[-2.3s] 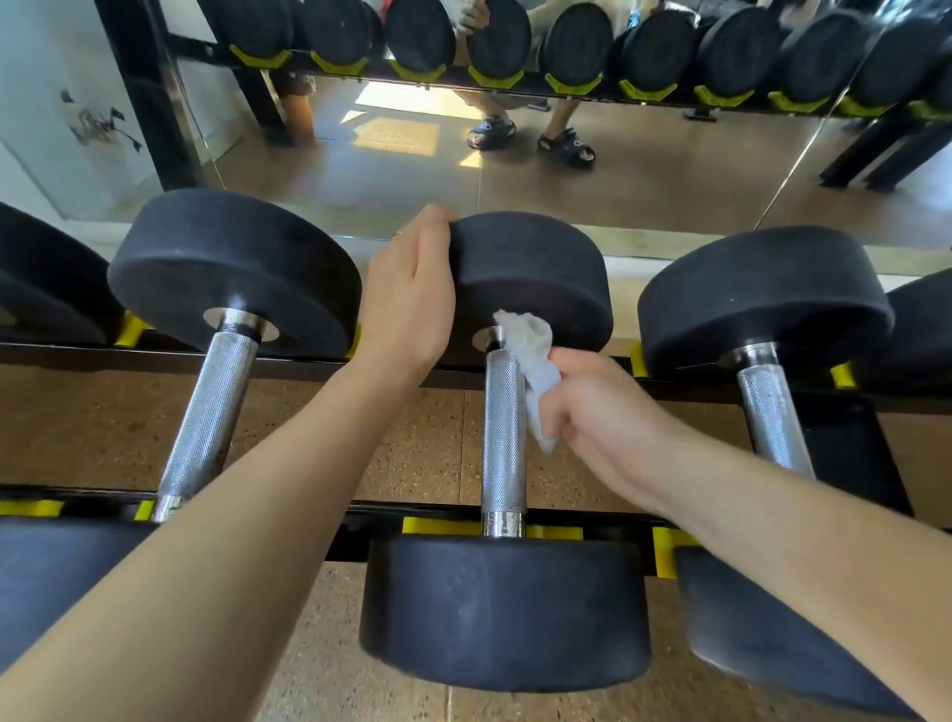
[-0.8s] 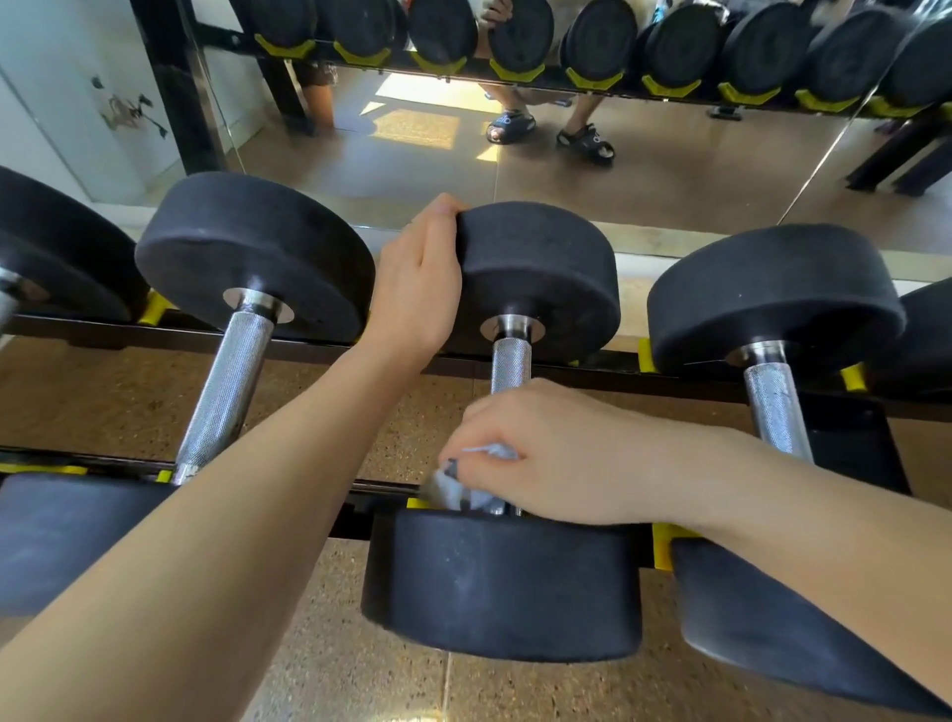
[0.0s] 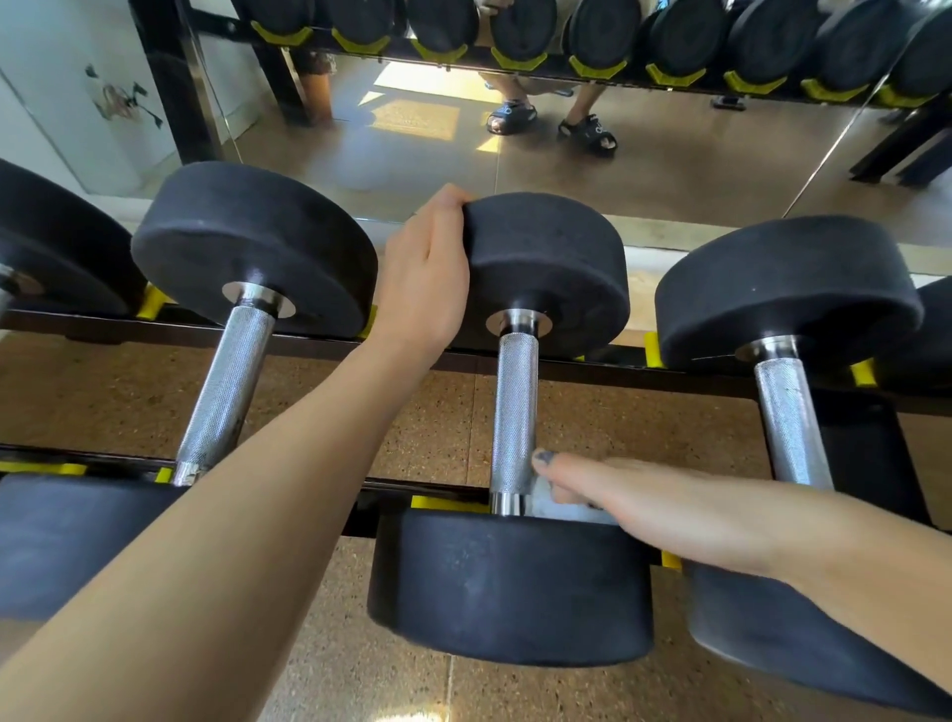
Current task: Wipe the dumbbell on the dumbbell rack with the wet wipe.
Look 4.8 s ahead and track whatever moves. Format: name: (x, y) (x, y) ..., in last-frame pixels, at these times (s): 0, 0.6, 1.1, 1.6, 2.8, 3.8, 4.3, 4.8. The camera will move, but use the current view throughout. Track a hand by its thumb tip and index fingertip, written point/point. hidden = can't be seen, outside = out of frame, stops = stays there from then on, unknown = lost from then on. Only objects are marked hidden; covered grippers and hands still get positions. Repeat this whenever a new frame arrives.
white wet wipe: (565, 503) (511, 461) (460, 421) (471, 428) (516, 487) (241, 326) (192, 309) (204, 306)
left hand: (441, 199)/(472, 238) (440, 200)/(477, 233) (442, 196)/(463, 235) (443, 192)/(461, 237) (448, 193)/(464, 239) (268, 124)/(288, 198) (167, 156)/(227, 190) (163, 159)/(224, 190)

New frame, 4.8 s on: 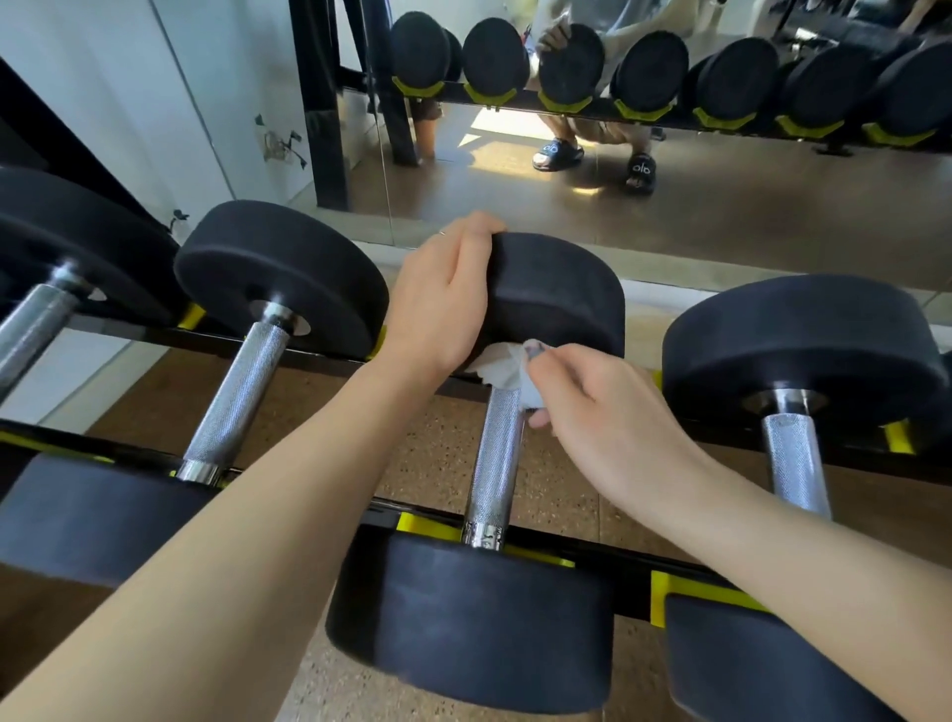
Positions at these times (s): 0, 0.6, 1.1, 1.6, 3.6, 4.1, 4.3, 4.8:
white wet wipe: (510, 371) (533, 404) (512, 378) (465, 394) (495, 518) (470, 511) (459, 508) (431, 499)
right hand: (532, 348)/(535, 407) (522, 397)/(524, 395) (534, 436)/(507, 370) (525, 423)/(480, 412) (478, 526)/(530, 509) unknown

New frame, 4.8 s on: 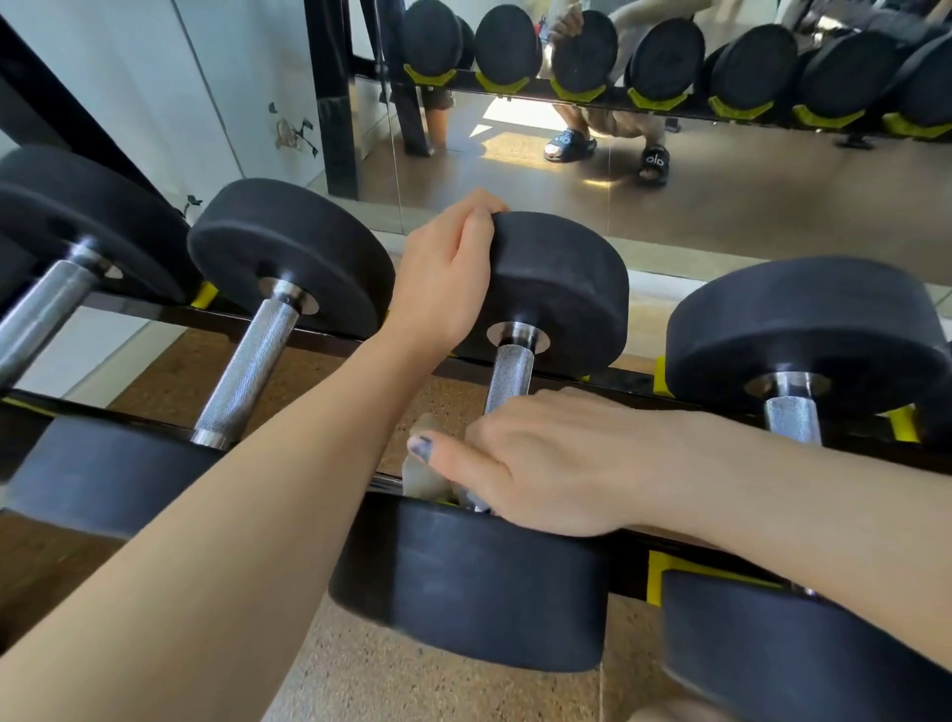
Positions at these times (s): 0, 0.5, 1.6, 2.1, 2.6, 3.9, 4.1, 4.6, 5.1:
white wet wipe: (431, 467) (479, 399) (501, 350) (526, 427) (471, 470) (494, 364) (489, 394) (362, 331) (252, 276)
left hand: (470, 210)/(510, 236) (475, 210)/(513, 235) (474, 211)/(511, 238) (471, 212)/(512, 236) (471, 212)/(510, 239) (437, 177)/(457, 228) (308, 153)/(334, 176) (235, 188)/(286, 177) (206, 155)/(293, 178)
right hand: (411, 452)/(487, 494) (477, 390)/(500, 385) (557, 366)/(509, 348) (547, 438)/(531, 408) (525, 466)/(480, 505) (505, 347)/(500, 347) (492, 380)/(499, 397) (241, 311)/(233, 308) (261, 331)/(261, 293)

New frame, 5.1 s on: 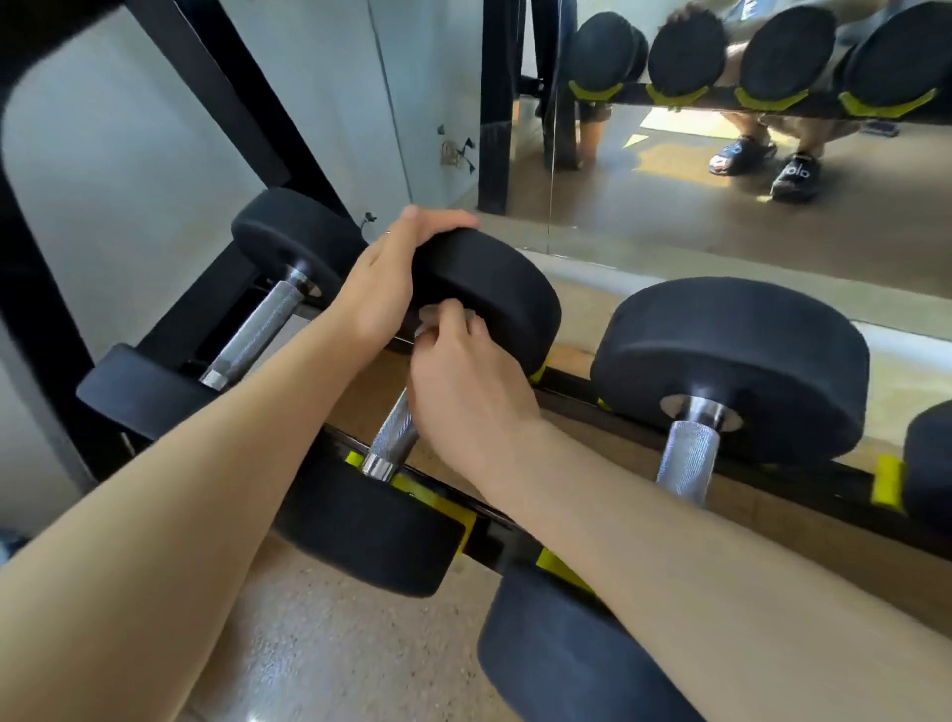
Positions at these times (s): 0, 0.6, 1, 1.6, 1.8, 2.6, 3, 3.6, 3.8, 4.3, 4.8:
white wet wipe: (431, 316) (436, 330) (450, 368) (451, 340) (386, 339) (375, 371) (336, 433) (414, 469) (426, 472) (365, 424) (393, 371)
left hand: (413, 207)/(481, 225) (412, 191)/(463, 242) (411, 197)/(460, 240) (412, 199)/(456, 240) (416, 205)/(440, 241) (415, 201)/(445, 240) (415, 207)/(447, 241) (415, 204)/(459, 236) (411, 201)/(460, 237) (412, 205)/(455, 242) (415, 207)/(452, 243)
right hand: (432, 369)/(436, 331) (429, 328)/(436, 338) (436, 328)/(440, 352) (438, 340)/(430, 340) (394, 345)/(387, 346) (383, 366)/(371, 373) (349, 425)/(314, 427) (426, 471)/(406, 482) (414, 470)/(389, 462) (378, 426)/(344, 420) (425, 370)/(385, 363)

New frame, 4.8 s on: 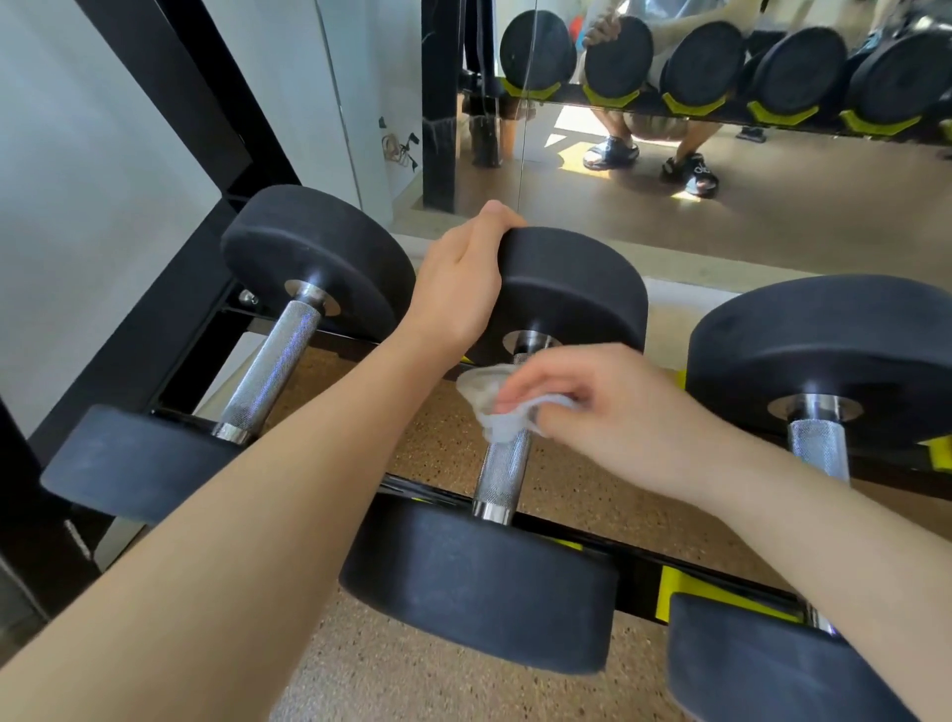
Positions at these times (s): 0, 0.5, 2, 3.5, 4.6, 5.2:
white wet wipe: (503, 402) (558, 457) (252, 331) (272, 297) (214, 400) (221, 390)
left hand: (493, 208)/(527, 248) (489, 209)/(530, 245) (227, 205)/(277, 188) (195, 195)/(250, 184) stops
right hand: (540, 396)/(496, 394) (559, 450)/(531, 451) (271, 331)/(228, 316) (294, 301)/(277, 272) (249, 392)/(269, 417) (194, 385)/(189, 411)

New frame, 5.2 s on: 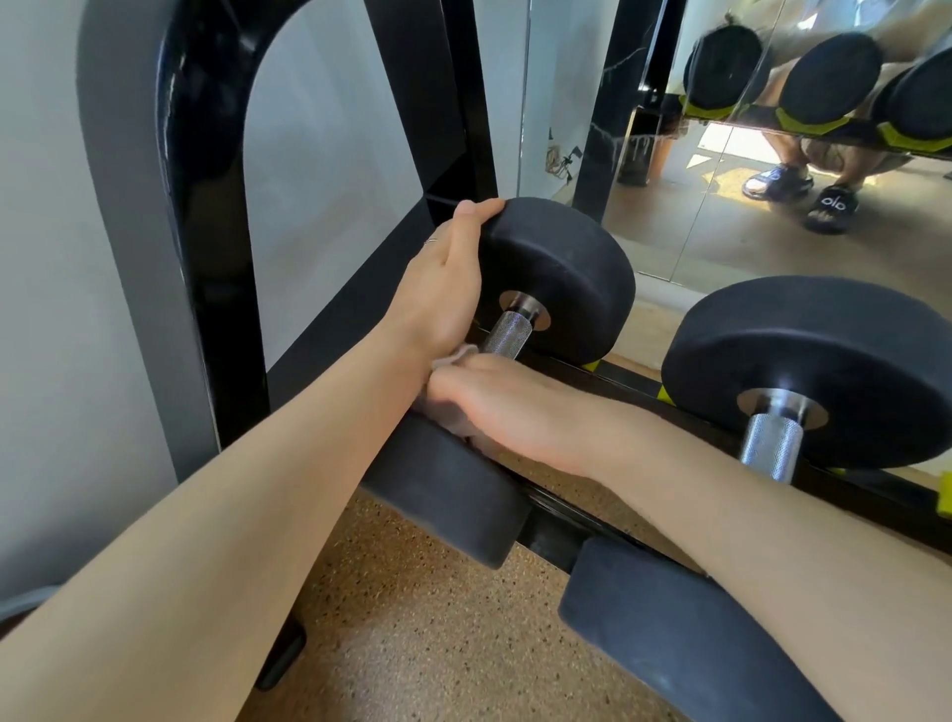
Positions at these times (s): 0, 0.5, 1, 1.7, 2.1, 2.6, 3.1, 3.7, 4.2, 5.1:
white wet wipe: (446, 390) (476, 404) (502, 455) (469, 408) (442, 398) (492, 430) (488, 344) (453, 388) (496, 332) (463, 394)
right hand: (426, 381)/(415, 404) (477, 441)/(466, 428) (459, 426)/(462, 459) (465, 402)/(453, 409) (462, 409)/(474, 442) (475, 417)/(449, 416) (468, 354)/(477, 349) (455, 398)/(425, 392) (501, 349)/(465, 313) (488, 392)/(436, 370)

